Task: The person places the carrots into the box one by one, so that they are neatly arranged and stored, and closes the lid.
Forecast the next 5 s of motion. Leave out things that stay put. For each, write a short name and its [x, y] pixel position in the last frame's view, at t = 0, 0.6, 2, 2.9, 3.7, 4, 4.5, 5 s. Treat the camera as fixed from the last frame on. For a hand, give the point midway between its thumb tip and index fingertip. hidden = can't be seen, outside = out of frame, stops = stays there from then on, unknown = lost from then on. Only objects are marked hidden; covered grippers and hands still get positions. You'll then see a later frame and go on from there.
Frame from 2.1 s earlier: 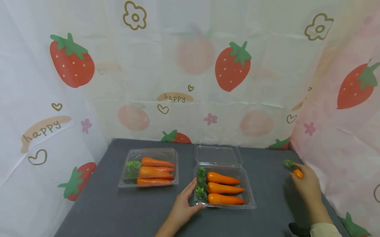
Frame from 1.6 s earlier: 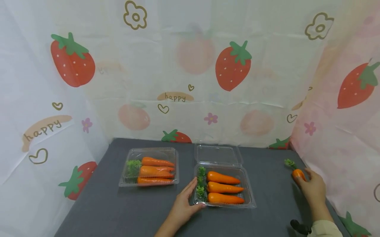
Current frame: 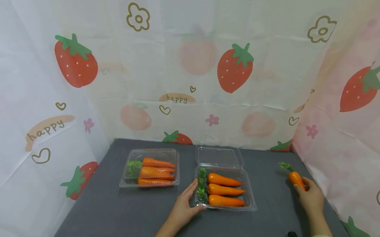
orange carrot with green top: [297, 180] [283, 180] [251, 176] [229, 175] [221, 178] stops
right hand: [290, 176] [276, 176] [245, 172] [225, 171] [217, 174] stops

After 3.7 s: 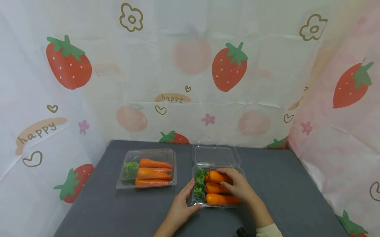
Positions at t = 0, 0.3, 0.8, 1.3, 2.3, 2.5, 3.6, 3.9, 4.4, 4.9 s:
right hand: [214, 172] [214, 174] [212, 173] [214, 173] [232, 168] [234, 168] [239, 160] stops

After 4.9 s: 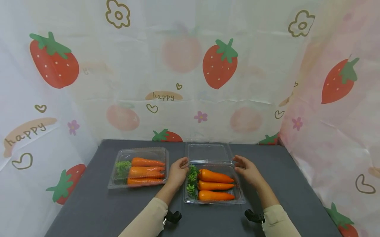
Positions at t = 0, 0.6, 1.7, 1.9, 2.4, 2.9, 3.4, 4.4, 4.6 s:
right hand: [230, 159] [230, 159] [231, 159] [230, 159] [230, 159] [230, 160] [230, 160] [238, 162] [237, 162]

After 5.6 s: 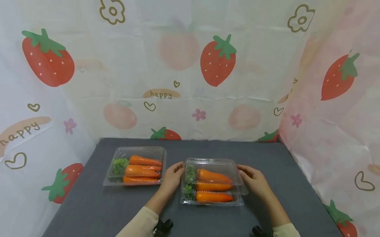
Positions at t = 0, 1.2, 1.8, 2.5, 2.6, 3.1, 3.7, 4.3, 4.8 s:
orange carrot with green top: [211, 176] [211, 176] [211, 172] [212, 160] stops
clear plastic box with hinged lid: [213, 182] [212, 184] [211, 178] [211, 165] stops
left hand: [182, 161] [181, 181] [182, 176] [184, 164] [184, 162] [184, 165] [185, 172] stops
right hand: [232, 165] [233, 180] [232, 175] [232, 164] [232, 163] [231, 166] [231, 172] stops

